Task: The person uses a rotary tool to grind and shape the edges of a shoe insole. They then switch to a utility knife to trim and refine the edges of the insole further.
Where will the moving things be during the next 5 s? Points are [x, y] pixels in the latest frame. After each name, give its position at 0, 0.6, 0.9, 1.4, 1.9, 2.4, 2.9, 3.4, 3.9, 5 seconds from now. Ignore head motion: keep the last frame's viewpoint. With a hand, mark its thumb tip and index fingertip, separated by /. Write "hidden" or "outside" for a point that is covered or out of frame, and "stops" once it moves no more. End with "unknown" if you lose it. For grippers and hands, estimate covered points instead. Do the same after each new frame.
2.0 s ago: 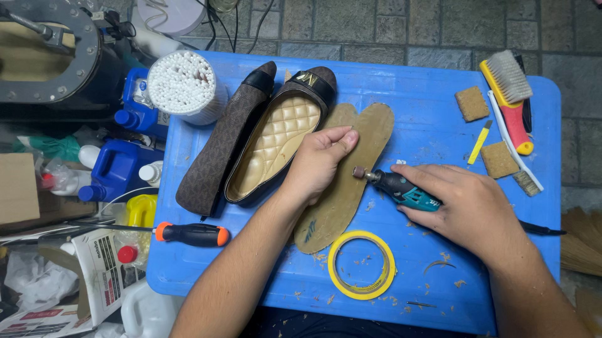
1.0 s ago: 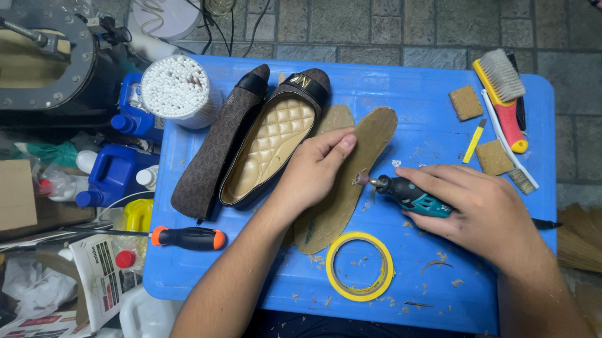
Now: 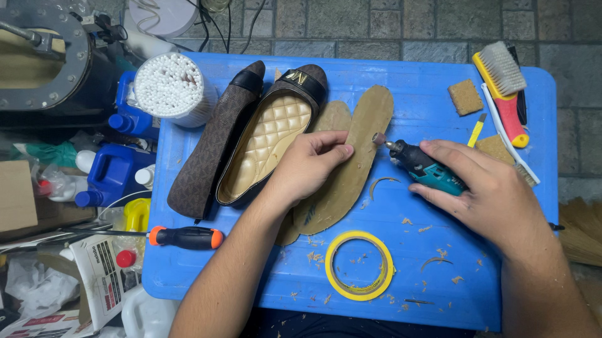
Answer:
tan shoe insole: [350, 163] [349, 168] [348, 169] [348, 169] [347, 167] [349, 166] [348, 166] [349, 167] [361, 155] [364, 148]
teal and black rotary tool: [428, 170] [418, 175] [412, 188] [411, 186] [407, 195] [406, 201] [410, 190] [415, 202] [429, 182] [417, 191]
left hand: [350, 149]/[356, 140] [349, 142]/[351, 146] [349, 143]/[350, 148] [348, 144]/[352, 153] [348, 142]/[348, 147] [346, 142]/[347, 150] [347, 140]/[347, 152] [348, 144]/[348, 146] [353, 147]/[355, 135] [352, 136]/[351, 139]
right hand: [415, 191]/[427, 147] [407, 196]/[414, 151] [402, 208]/[405, 165] [402, 207]/[405, 164] [399, 216]/[398, 176] [401, 222]/[397, 185] [402, 209]/[405, 171] [408, 225]/[403, 183] [419, 204]/[424, 160] [410, 213]/[410, 171]

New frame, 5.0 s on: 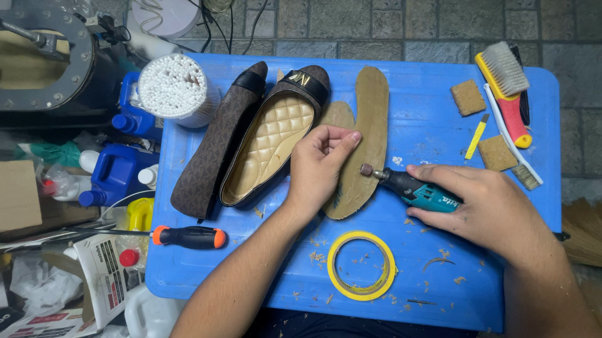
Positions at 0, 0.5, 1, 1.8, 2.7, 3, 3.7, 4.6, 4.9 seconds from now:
tan shoe insole: [367, 148] [367, 148] [362, 145] [362, 142] [368, 151] [369, 151] [366, 147] [362, 145] [309, 152]
teal and black rotary tool: [420, 192] [419, 196] [415, 202] [408, 207] [417, 196] [415, 200] [408, 210] [483, 186] [497, 184]
left hand: [355, 137]/[354, 140] [354, 135]/[354, 137] [351, 133]/[349, 135] [348, 132]/[348, 135] [357, 140]/[357, 147] [357, 140]/[357, 147] [353, 135]/[354, 141] [337, 145]/[326, 100] [308, 106]/[311, 99]
right hand: [413, 214]/[413, 172] [412, 220]/[411, 178] [407, 224]/[404, 186] [402, 227]/[399, 191] [410, 217]/[411, 177] [407, 221]/[406, 183] [402, 228]/[397, 190] [452, 203]/[472, 150] [458, 203]/[482, 146]

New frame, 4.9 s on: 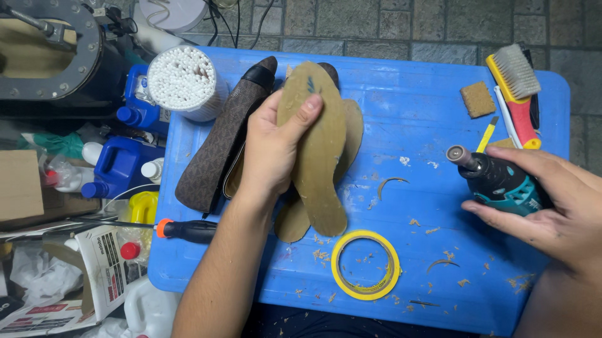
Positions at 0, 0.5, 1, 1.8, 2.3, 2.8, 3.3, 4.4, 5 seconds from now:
tan shoe insole: [315, 148] [351, 176] [348, 183] stops
teal and black rotary tool: [506, 185] [453, 162] [448, 161] [443, 166] [437, 169] stops
left hand: [315, 102]/[318, 95] [363, 133]/[373, 120] [363, 131]/[375, 129] [361, 134]/[374, 131] [362, 133]/[374, 131] [361, 133]/[373, 131] [360, 130]/[373, 128] stops
right hand: [465, 203]/[492, 146] [432, 182]/[449, 131] [429, 180]/[444, 132] [427, 183]/[437, 136] [423, 188]/[431, 141] [422, 193]/[428, 147] [420, 190]/[425, 142] stops

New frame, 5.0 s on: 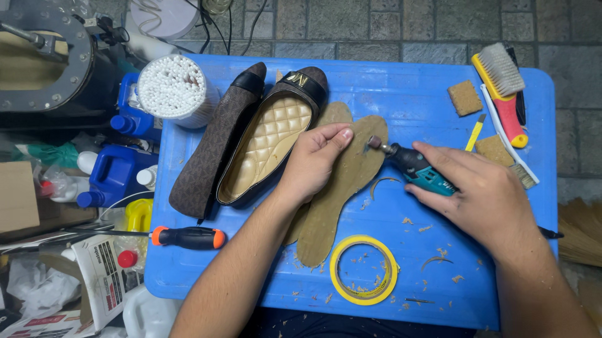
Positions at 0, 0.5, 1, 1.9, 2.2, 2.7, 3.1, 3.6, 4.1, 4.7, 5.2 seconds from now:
teal and black rotary tool: [423, 172] [417, 182] [428, 168] [422, 172] [422, 172] [420, 174] [411, 183] [408, 182] [406, 183] [408, 187] [417, 176]
left hand: [348, 132]/[361, 130] [348, 133]/[362, 132] [350, 134]/[361, 130] [345, 132]/[358, 129] [346, 132]/[358, 130] [347, 133]/[358, 130] [347, 134]/[358, 131] [343, 132]/[354, 129] [345, 132]/[355, 129] [341, 129]/[352, 127] [339, 128]/[351, 124]
right hand: [412, 190]/[417, 145] [410, 200]/[409, 157] [414, 186]/[420, 140] [411, 190]/[415, 144] [410, 192]/[415, 146] [408, 191]/[412, 146] [401, 201]/[401, 157] [399, 199]/[399, 154] [397, 198]/[396, 153] [401, 205]/[396, 161] [409, 193]/[410, 149]

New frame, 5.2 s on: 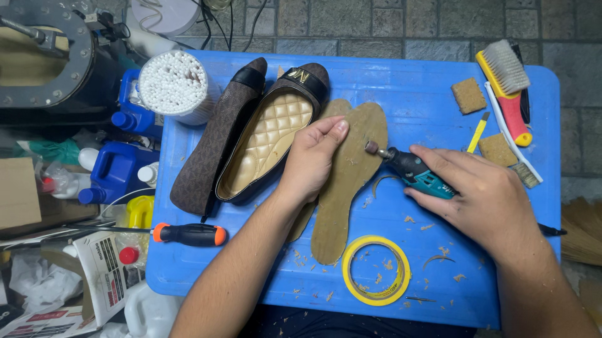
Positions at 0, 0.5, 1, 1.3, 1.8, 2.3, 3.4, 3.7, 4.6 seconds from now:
tan shoe insole: [345, 177] [344, 177] [344, 176] [343, 171] [347, 161] [349, 160] [348, 165] stops
teal and black rotary tool: [421, 175] [414, 185] [410, 186] [409, 195] [436, 181] [430, 171] [414, 181] [414, 181] [407, 188]
left hand: [343, 125]/[354, 121] [343, 126]/[354, 121] [338, 125]/[347, 119] [336, 121]/[348, 113] [350, 139]/[355, 126] [344, 128]/[353, 134] [344, 126]/[353, 142] [343, 126]/[356, 139] [341, 127]/[354, 147]
right hand: [413, 192]/[414, 147] [407, 203]/[403, 158] [404, 205]/[399, 159] [405, 213]/[397, 169] [419, 201]/[436, 144] [410, 189]/[430, 144] [402, 201]/[411, 157] [403, 200]/[410, 156] [398, 207]/[404, 165]

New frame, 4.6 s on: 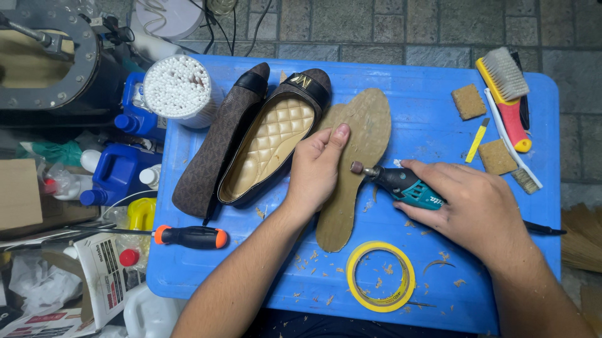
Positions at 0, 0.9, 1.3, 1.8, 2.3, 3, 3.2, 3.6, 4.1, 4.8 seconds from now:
tan shoe insole: [350, 167] [355, 171] [355, 163] [357, 152] [360, 149] [361, 149] [360, 151] [363, 151] [362, 153] [363, 157]
teal and black rotary tool: [410, 189] [417, 177] [418, 181] [428, 175] [419, 181] [418, 178] [415, 187] [416, 183] stops
left hand: [344, 128]/[357, 147] [352, 132]/[363, 150] [347, 126]/[355, 142] [347, 132]/[358, 119] [346, 129]/[364, 133] [349, 132]/[365, 135] [350, 132]/[366, 135] [352, 135]/[367, 137] [354, 136]/[368, 141] [358, 135]/[373, 142]
right hand: [401, 208]/[407, 166] [407, 196]/[418, 154] [405, 201]/[418, 158] [413, 194]/[427, 150] [408, 200]/[420, 158] [409, 196]/[419, 154] [404, 206]/[411, 164] [405, 203]/[414, 162] stops

